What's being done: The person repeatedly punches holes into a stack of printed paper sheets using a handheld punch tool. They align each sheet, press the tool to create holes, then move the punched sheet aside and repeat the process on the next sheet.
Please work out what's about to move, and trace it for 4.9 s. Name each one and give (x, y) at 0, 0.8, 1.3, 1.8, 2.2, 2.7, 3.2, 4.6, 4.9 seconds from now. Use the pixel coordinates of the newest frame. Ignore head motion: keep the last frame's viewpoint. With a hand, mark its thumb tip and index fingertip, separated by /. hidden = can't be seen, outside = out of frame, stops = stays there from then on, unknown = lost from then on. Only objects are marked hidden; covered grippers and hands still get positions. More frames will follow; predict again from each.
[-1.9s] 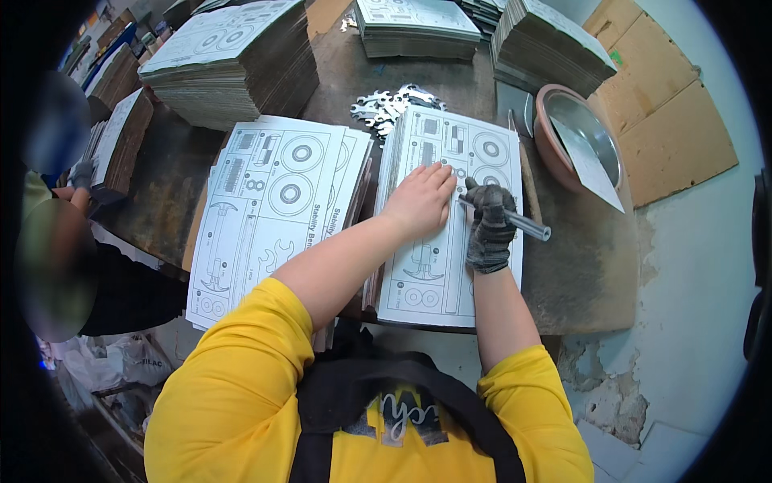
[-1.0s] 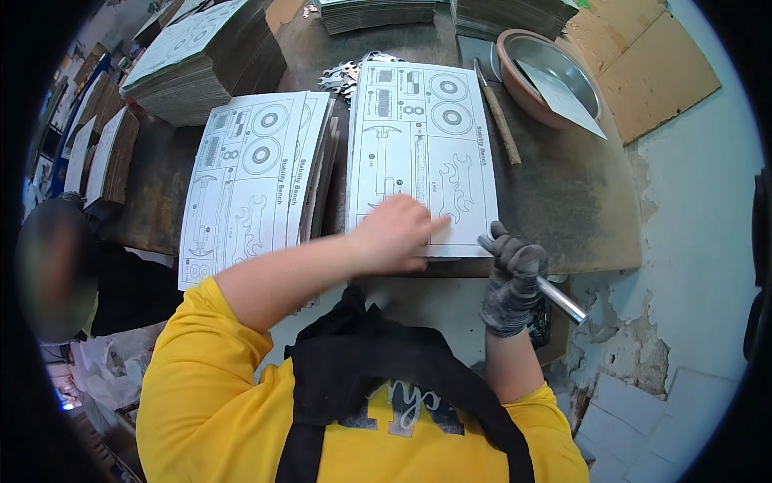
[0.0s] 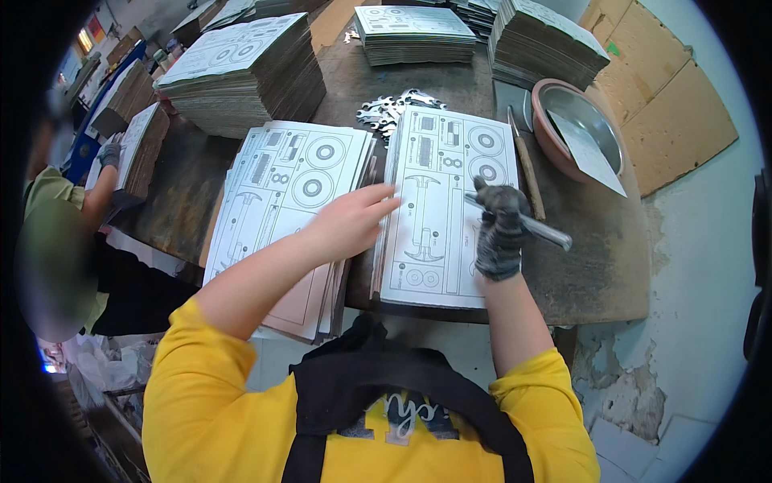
metal rod punch tool: (521, 222) (470, 355) (555, 338) (564, 316) (522, 228) (488, 201) (485, 340) (492, 203) (473, 241)
printed cardboard sheet: (449, 203) (449, 203) (458, 215) (317, 197) (289, 210) (289, 210) (289, 210) hidden hidden
left hand: (375, 226)/(396, 202) (439, 187)/(449, 169) (440, 307)/(468, 285) (263, 274)/(278, 257) (367, 236)/(390, 210) (439, 195)/(447, 173) stops
right hand: (507, 196)/(498, 211) (442, 306)/(446, 293) (555, 312)/(540, 328) (569, 293)/(552, 308) (509, 200)/(501, 217) (462, 178)/(457, 187) (464, 299)/(459, 309) (473, 178)/(467, 190) (445, 217)/(440, 212)

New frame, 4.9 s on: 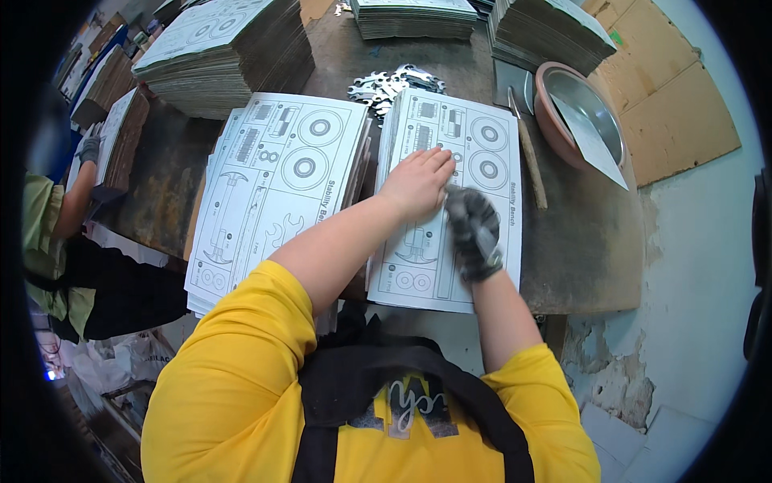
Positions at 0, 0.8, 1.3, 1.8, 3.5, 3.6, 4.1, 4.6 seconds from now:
metal rod punch tool: (480, 235) (567, 338) (592, 330) (598, 335) (501, 194) (496, 230) (529, 331) (580, 338)
printed cardboard sheet: (449, 193) (450, 209) (453, 214) (346, 34) (263, 200) stops
left hand: (442, 182)/(451, 160) (433, 302)/(463, 287) (431, 303)/(466, 286) (173, 118)/(188, 75) (439, 180)/(441, 151) (438, 179)/(440, 153) (449, 200)/(455, 176) (400, 280)/(434, 254)
right hand: (451, 208)/(446, 202) (572, 315)/(554, 325) (601, 309)/(583, 319) (610, 316)/(591, 324) (470, 166)/(463, 172) (458, 208)/(454, 202) (508, 293)/(499, 313) (592, 314)/(570, 326)

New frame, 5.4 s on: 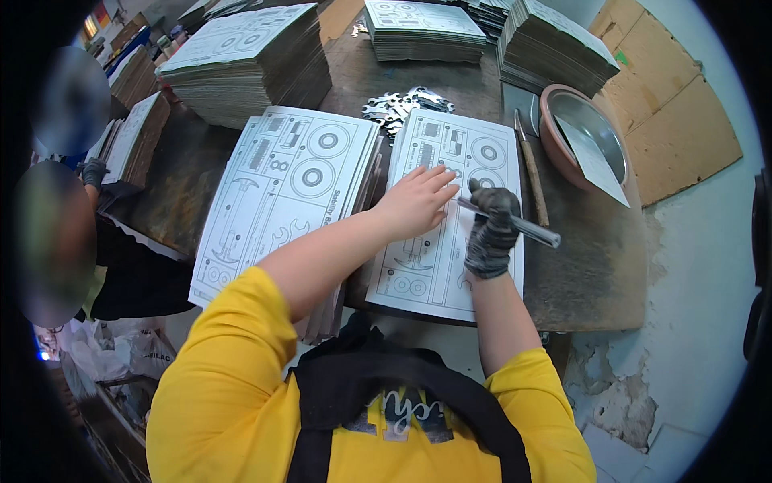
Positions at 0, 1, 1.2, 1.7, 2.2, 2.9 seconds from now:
metal rod punch tool: (510, 221) (486, 348) (543, 354) (572, 333) (523, 224) (486, 314)
printed cardboard sheet: (446, 211) (446, 211) (453, 215) (319, 200) (283, 204) (283, 204)
left hand: (439, 212)/(453, 185) (443, 200)/(452, 179) (431, 315)/(463, 286) (265, 284)/(285, 264) (424, 224)/(441, 196) (449, 197)/(460, 175)
right hand: (503, 196)/(488, 204) (456, 318)/(452, 318) (547, 328)/(529, 340) (575, 307)/(561, 322) (510, 194)/(502, 211) (457, 277)/(457, 275)

